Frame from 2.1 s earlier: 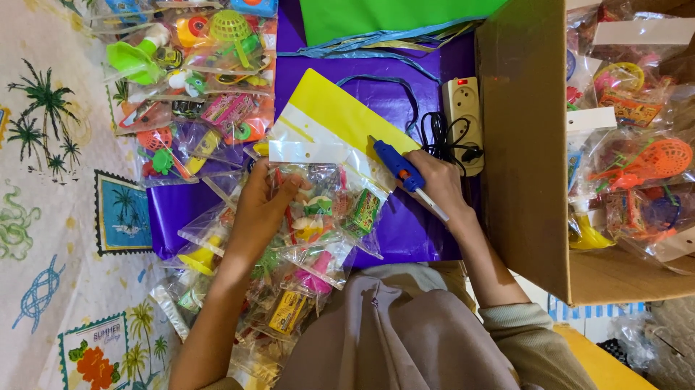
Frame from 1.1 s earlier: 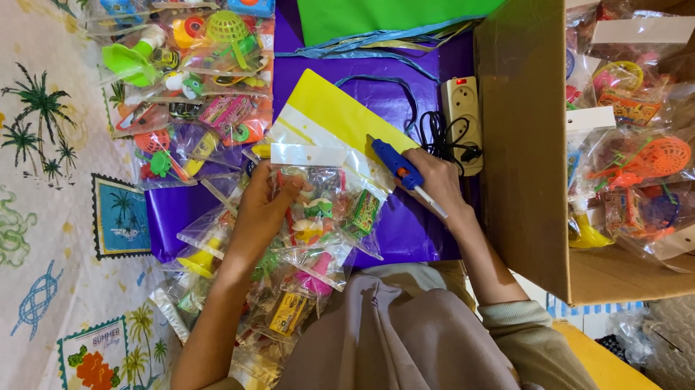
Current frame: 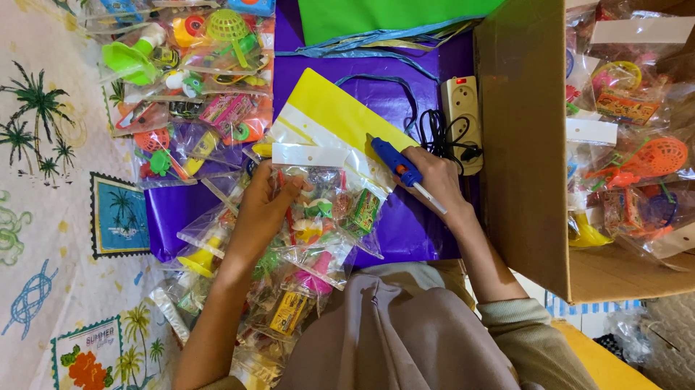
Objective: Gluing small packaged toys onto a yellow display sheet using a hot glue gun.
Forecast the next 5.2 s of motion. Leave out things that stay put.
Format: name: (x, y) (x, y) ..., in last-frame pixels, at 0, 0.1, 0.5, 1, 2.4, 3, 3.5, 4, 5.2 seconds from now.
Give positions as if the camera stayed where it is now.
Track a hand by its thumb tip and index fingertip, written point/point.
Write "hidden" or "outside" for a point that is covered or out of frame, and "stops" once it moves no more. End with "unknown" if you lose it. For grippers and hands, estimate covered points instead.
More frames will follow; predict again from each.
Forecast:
blue hot glue gun: (397, 164) (397, 164) (399, 162) (399, 161) (400, 154) (400, 154) (402, 154) (403, 148) (439, 141)
clear toy packet with white header and multicolored toys: (309, 195) (309, 195) (310, 194) (309, 195) (310, 194) (309, 193) (310, 193) (311, 192) (357, 170)
left hand: (298, 179)/(298, 163) (298, 178)/(298, 162) (299, 178)/(297, 162) (299, 178)/(296, 163) (299, 179)/(299, 165) (301, 178)/(300, 166) (301, 177)/(300, 166) (299, 177)/(299, 164) (363, 158)/(363, 139)
right hand: (400, 170)/(402, 159) (399, 171)/(403, 161) (399, 175)/(406, 161) (400, 174)/(406, 160) (402, 169)/(410, 156) (404, 168)/(411, 156) (408, 168)/(413, 155) (404, 164)/(411, 154) (401, 151)/(413, 147)

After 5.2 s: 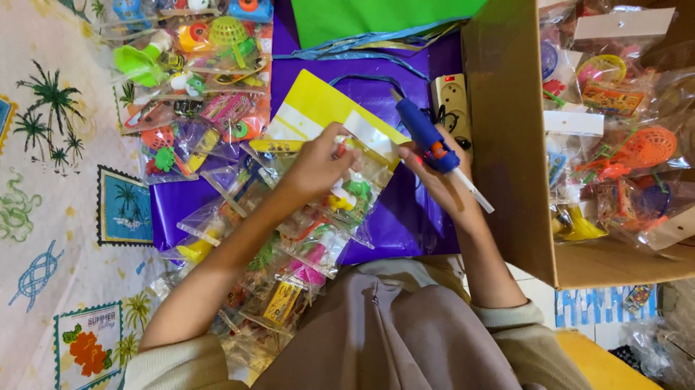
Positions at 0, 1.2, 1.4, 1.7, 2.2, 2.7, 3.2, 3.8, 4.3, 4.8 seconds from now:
blue hot glue gun: (426, 136) (396, 144) (398, 145) (400, 146) (403, 148) (411, 147) (396, 150) (396, 150) (416, 144) (410, 142)
left hand: (355, 156)/(355, 139) (363, 161)/(363, 141) (366, 159)/(365, 143) (364, 161)/(364, 147) (356, 162)/(365, 140) (349, 161)/(363, 141) (362, 156)/(367, 141) (370, 159)/(368, 142) (368, 161)/(364, 143) (364, 156)/(357, 140)
right hand: (390, 148)/(402, 144) (401, 161)/(398, 149) (400, 161)/(398, 150) (402, 161)/(403, 152) (405, 163)/(406, 148) (389, 152)/(400, 141) (384, 161)/(390, 148) (381, 158)/(390, 146) (397, 150)/(407, 142) (392, 149)/(397, 144)

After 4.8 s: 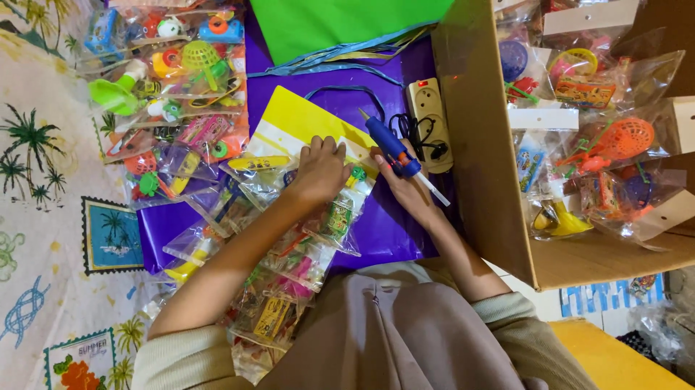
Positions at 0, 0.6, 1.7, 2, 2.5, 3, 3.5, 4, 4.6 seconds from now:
blue hot glue gun: (393, 147) (390, 144) (405, 148) (402, 149) (419, 159) (423, 160) (423, 161) (423, 162) (384, 162)
clear toy packet with white header and multicolored toys: (343, 175) (346, 174) (344, 178) (344, 176) (341, 175) (335, 172) (333, 174) (325, 164) (317, 162)
left hand: (351, 164)/(343, 148) (349, 165)/(344, 141) (378, 179)/(363, 170) (368, 174)/(365, 171) (364, 172)/(365, 171) (361, 160)/(363, 155) (366, 162)/(360, 149) (357, 146)/(350, 147) (339, 132)/(330, 124)
right hand: (375, 155)/(381, 150) (370, 152)/(375, 145) (386, 158)/(391, 146) (382, 158)/(387, 148) (396, 169)/(387, 181) (404, 170)/(395, 183) (405, 171)/(398, 183) (406, 173)/(399, 180) (378, 177)/(386, 173)

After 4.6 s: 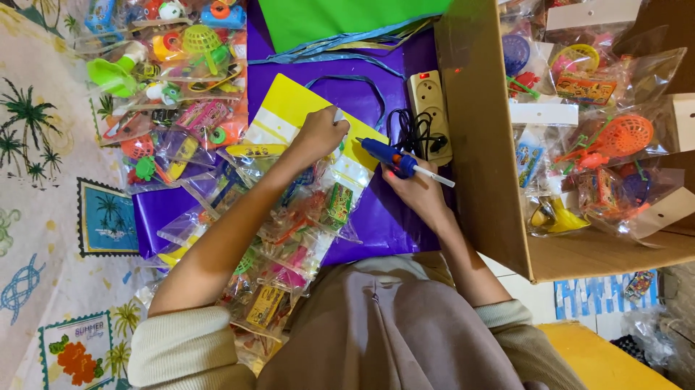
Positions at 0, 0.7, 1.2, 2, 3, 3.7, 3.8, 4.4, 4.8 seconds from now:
blue hot glue gun: (390, 156) (386, 154) (385, 153) (386, 153) (386, 153) (396, 154) (404, 157) (412, 157) (411, 160)
clear toy packet with white header and multicolored toys: (323, 154) (324, 155) (324, 155) (324, 155) (325, 155) (327, 160) (332, 170) (341, 179) (342, 179)
left hand: (345, 124)/(336, 116) (345, 126)/(336, 114) (345, 127)/(337, 114) (346, 127)/(338, 115) (347, 128)/(338, 116) (355, 137)/(350, 130) (364, 146)/(357, 142) (365, 160)/(350, 143) (364, 168)/(351, 145)
right hand: (383, 171)/(391, 167) (380, 166)/(390, 168) (380, 164)/(391, 169) (379, 164)/(391, 169) (381, 163)/(392, 167) (393, 173)/(409, 163) (402, 174)/(414, 168) stops

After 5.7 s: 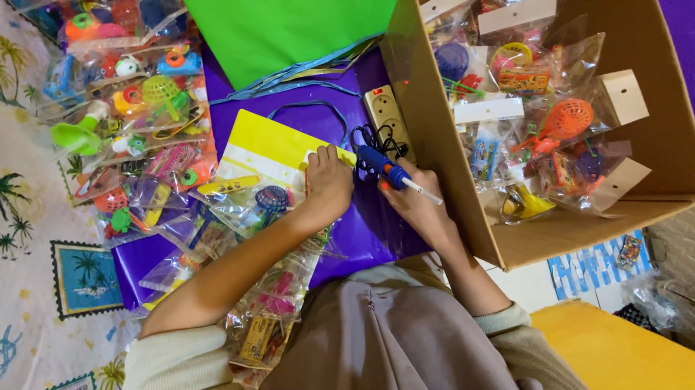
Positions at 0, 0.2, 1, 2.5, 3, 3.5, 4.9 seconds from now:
blue hot glue gun: (382, 167) (387, 165) (387, 167) (364, 171) (364, 171) (363, 169) (384, 170)
clear toy packet with white header and multicolored toys: (325, 186) (327, 185) (320, 186) (306, 183) (306, 183) (305, 182) (318, 188)
left hand: (344, 175)/(337, 166) (344, 169)/(339, 163) (339, 163)/(335, 167) (327, 154)/(326, 151) (327, 155)/(324, 151) (326, 154)/(324, 151) (345, 185)/(334, 167)
right hand: (382, 183)/(394, 182) (385, 182)/(395, 179) (382, 179)/(392, 181) (359, 184)/(370, 186) (358, 182)/(373, 185) (359, 183)/(374, 187) (386, 184)/(395, 177)

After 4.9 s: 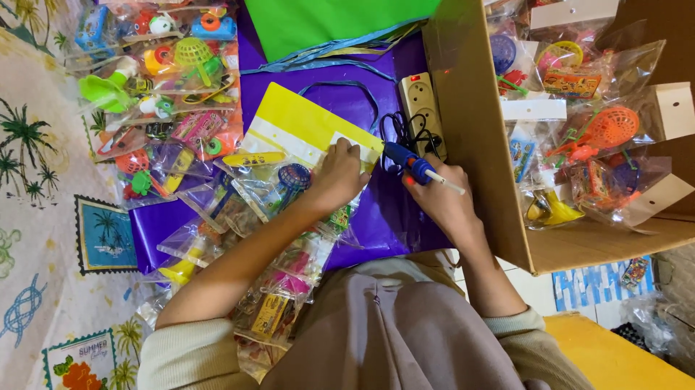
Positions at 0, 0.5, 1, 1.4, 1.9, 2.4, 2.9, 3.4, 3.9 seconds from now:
blue hot glue gun: (409, 163) (405, 164) (406, 167) (410, 170) (405, 175) (394, 172) stops
left hand: (366, 174)/(356, 155) (366, 181)/(355, 152) (366, 177)/(360, 157) (360, 154)/(360, 155) (353, 158)/(353, 157) stops
right hand: (410, 178)/(420, 171) (401, 177)/(414, 174) (401, 182)/(415, 179) (406, 180)/(418, 184) (401, 188)/(413, 190) (387, 184)/(398, 185) (387, 182)/(399, 185) stops

